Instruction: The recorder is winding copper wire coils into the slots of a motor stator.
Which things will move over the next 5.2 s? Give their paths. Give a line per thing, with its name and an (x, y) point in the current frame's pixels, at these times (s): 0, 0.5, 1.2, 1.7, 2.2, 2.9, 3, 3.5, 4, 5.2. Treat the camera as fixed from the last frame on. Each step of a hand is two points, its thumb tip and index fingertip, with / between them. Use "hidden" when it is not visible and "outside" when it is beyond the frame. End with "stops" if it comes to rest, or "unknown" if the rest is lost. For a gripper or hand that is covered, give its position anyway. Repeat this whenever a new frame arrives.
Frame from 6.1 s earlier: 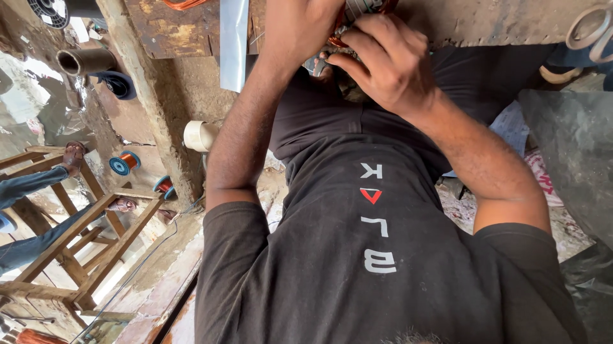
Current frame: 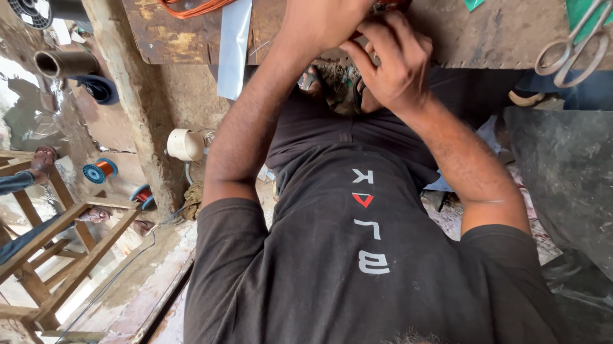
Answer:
stator wound with copper coils: (383, 5) (376, 5) outside (374, 4) (376, 10) (382, 5) (378, 7) (375, 10) (375, 11) (379, 26)
right hand: (345, 39)/(363, 23) (367, 18)/(380, 7) (372, 40)/(396, 29) (371, 48)/(392, 35) (373, 38)/(396, 23) outside/(442, 9) (424, 17)/(419, 8) (394, 42)/(393, 22) (391, 40)/(395, 21) (415, 20)/outside

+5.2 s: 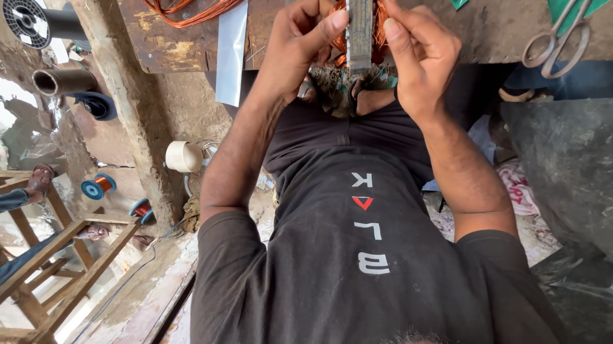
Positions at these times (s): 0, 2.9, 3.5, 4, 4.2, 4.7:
right hand: (393, 23)/outside (407, 1)/(410, 5) (407, 7)/(411, 10) (408, 13)/(409, 12) (405, 12)/(407, 15) (396, 13)/(402, 14)

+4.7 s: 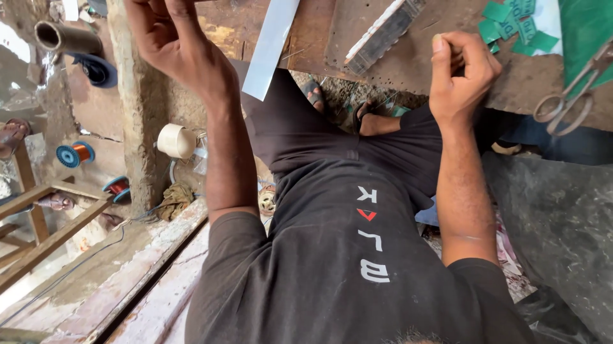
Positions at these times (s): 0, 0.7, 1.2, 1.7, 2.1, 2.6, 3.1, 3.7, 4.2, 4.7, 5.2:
bare metal stator with white slot liners: (383, 34) (383, 34) (383, 34) (383, 34) (383, 34) (383, 34) (383, 34) (383, 34) (383, 34) (392, 22) (375, 43)
long copper wire coil loop: hidden (384, 141) (415, 93) (406, 119) (440, 123) (423, 95) (439, 83) (439, 72) (444, 97) (477, 126) (425, 64)
left hand: outside (355, 113)/(363, 89) (419, 118)/(417, 90) (374, 104)/(374, 108) (343, 99)/(345, 104) (370, 77)/(359, 96) (386, 30)/(377, 65) (409, 85)/(414, 87) (400, 50)/(409, 36) (386, 14)/outside (363, 24)/(357, 25)
right hand: (440, 38)/(444, 40) (399, 126)/(395, 110) (450, 100)/(448, 89) (433, 135)/(440, 119) (534, 164)/(520, 150) (535, 135)/(496, 141) (529, 114)/(519, 103) (410, 104)/(418, 91) (422, 122)/(430, 111) (438, 118)/(445, 118) (387, 65)/(393, 57)

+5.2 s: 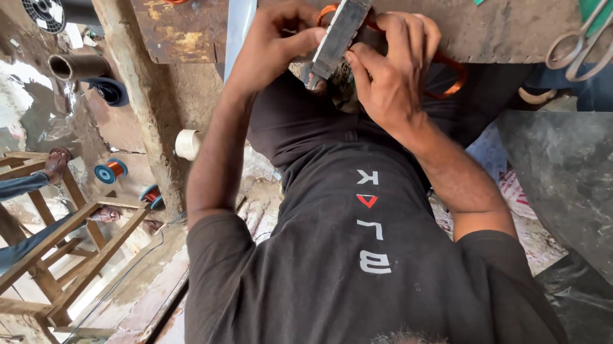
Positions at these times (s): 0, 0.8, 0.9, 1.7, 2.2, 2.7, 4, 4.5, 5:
bare metal stator with white slot liners: (338, 38) (337, 38) (337, 42) (340, 41) (339, 41) (339, 39) (352, 34) (338, 43) (343, 42)
long copper wire coil loop: (395, 52) (363, 35) (362, 36) (361, 55) (360, 56) (380, 58) (375, 48) (356, 57) (364, 56)
small green insulation paper piece: hidden hidden hidden hidden hidden hidden (393, 93) (367, 44) (368, 37)
left hand: (317, 24)/(314, 25) (321, 30)/(317, 34) (317, 27)/(313, 28) (319, 19)/(327, 7) (319, 13)/(330, 3) (329, 15)/outside (352, 102)/(351, 97) (326, 22)/(331, 4) (330, 24)/(337, 9)
right hand: (353, 61)/(358, 51) (351, 59)/(353, 51) (352, 54)/(357, 46) (366, 39)/(365, 28) (364, 42)/(366, 32) (459, 12)/(456, 14) (394, 105)/(402, 85) (365, 46)/(372, 36) (369, 46)/(374, 33)

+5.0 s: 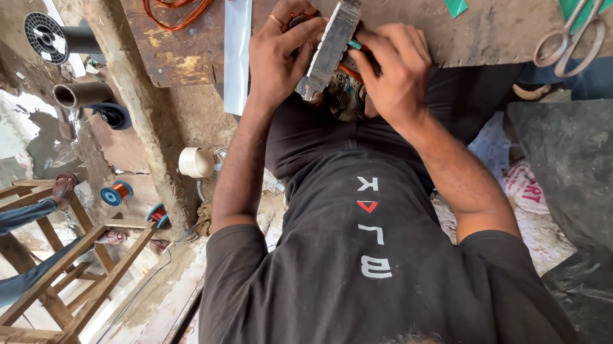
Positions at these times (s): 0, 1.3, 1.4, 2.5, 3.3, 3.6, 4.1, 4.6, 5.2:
long copper wire coil loop: (351, 63) (364, 62) (364, 62) (364, 62) (360, 52) (360, 51) (359, 54) (354, 62) (375, 74)
small green insulation paper piece: hidden hidden (420, 43) (374, 133) (346, 68) hidden hidden hidden hidden
left hand: (317, 34)/(323, 20) (290, 32)/(295, 21) (302, 71)/(302, 61) (360, 142)/(355, 125) (312, 57)/(315, 49) (313, 55)/(316, 49) (312, 55)/(316, 49) (291, 23)/(283, 2) (314, 35)/(320, 26)
right hand: (356, 52)/(360, 40) outside (439, 48)/(443, 50) (374, 131)/(381, 116) (341, 74)/(348, 62) (342, 72)/(349, 65) (349, 82)/(342, 68) (422, 83)/(413, 81) (452, 105)/(448, 97)

